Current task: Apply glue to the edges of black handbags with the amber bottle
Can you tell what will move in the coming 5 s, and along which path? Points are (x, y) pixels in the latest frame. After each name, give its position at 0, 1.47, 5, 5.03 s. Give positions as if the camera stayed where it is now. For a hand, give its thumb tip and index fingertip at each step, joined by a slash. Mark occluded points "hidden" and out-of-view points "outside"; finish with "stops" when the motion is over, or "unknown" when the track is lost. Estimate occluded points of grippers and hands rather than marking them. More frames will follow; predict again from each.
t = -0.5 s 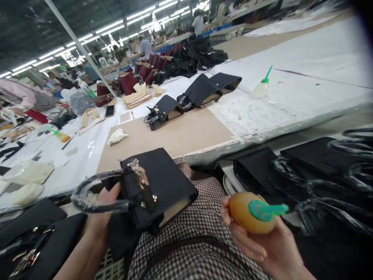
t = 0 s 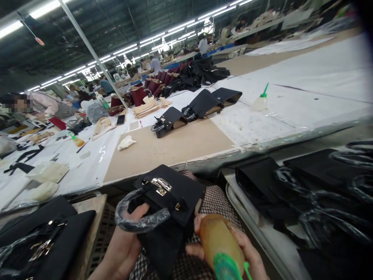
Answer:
amber glue bottle with green nozzle: (220, 245) (239, 208) (227, 188) (226, 188)
black handbag with gold clasp and wrapped handles: (169, 212) (185, 191) (169, 211) (169, 211)
left hand: (152, 203)/(154, 198) (171, 200)/(179, 198) (169, 184)/(170, 183) (170, 184)/(170, 183)
right hand: (228, 222)/(207, 224) (243, 196)/(228, 196) (222, 189)/(225, 173) (221, 190)/(225, 174)

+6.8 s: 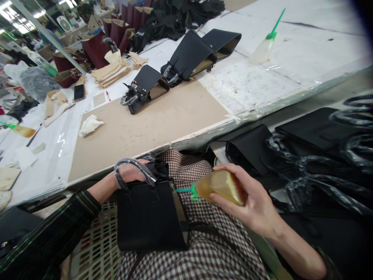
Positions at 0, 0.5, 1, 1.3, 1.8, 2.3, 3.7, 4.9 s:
amber glue bottle with green nozzle: (219, 188) (216, 194) (217, 208) (216, 210) (221, 215) (239, 195) (219, 194) (229, 224)
black handbag with gold clasp and wrapped handles: (152, 215) (151, 215) (151, 215) (151, 215) (150, 220) hidden (157, 216) (157, 221)
right hand: (210, 192)/(215, 170) (207, 199)/(209, 177) (209, 214)/(208, 192) (208, 216)/(206, 195) (213, 221)/(212, 196) (234, 196)/(235, 179) (213, 195)/(217, 181) (227, 215)/(221, 214)

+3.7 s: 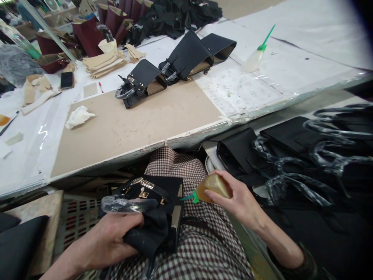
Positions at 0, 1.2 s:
amber glue bottle with green nozzle: (212, 189) (221, 215)
left hand: (136, 230)/(133, 238) (140, 238)/(137, 246)
right hand: (207, 189)/(210, 177) (220, 207)/(214, 207)

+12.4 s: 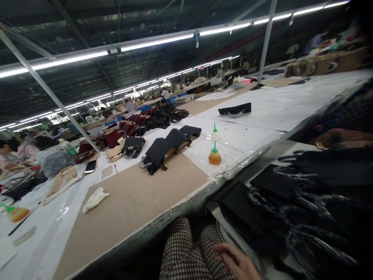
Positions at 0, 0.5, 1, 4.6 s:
black handbag with wrapped handles: (240, 208) (240, 208) (240, 208) (180, 279)
right hand: (222, 254)/(215, 251) (244, 262)/(236, 262) (254, 229)/(250, 214) (182, 259)/(179, 271)

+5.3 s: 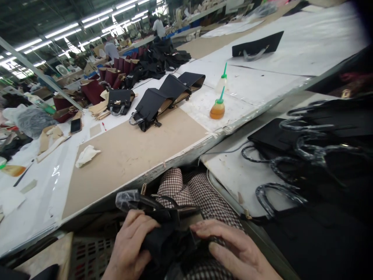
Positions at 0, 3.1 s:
amber glue bottle with green nozzle: (217, 110) (202, 175)
black handbag with wrapped handles: (172, 237) (158, 227)
left hand: (152, 236)/(159, 229) (145, 191)/(151, 183)
right hand: (212, 244)/(201, 236) (210, 174)/(211, 163)

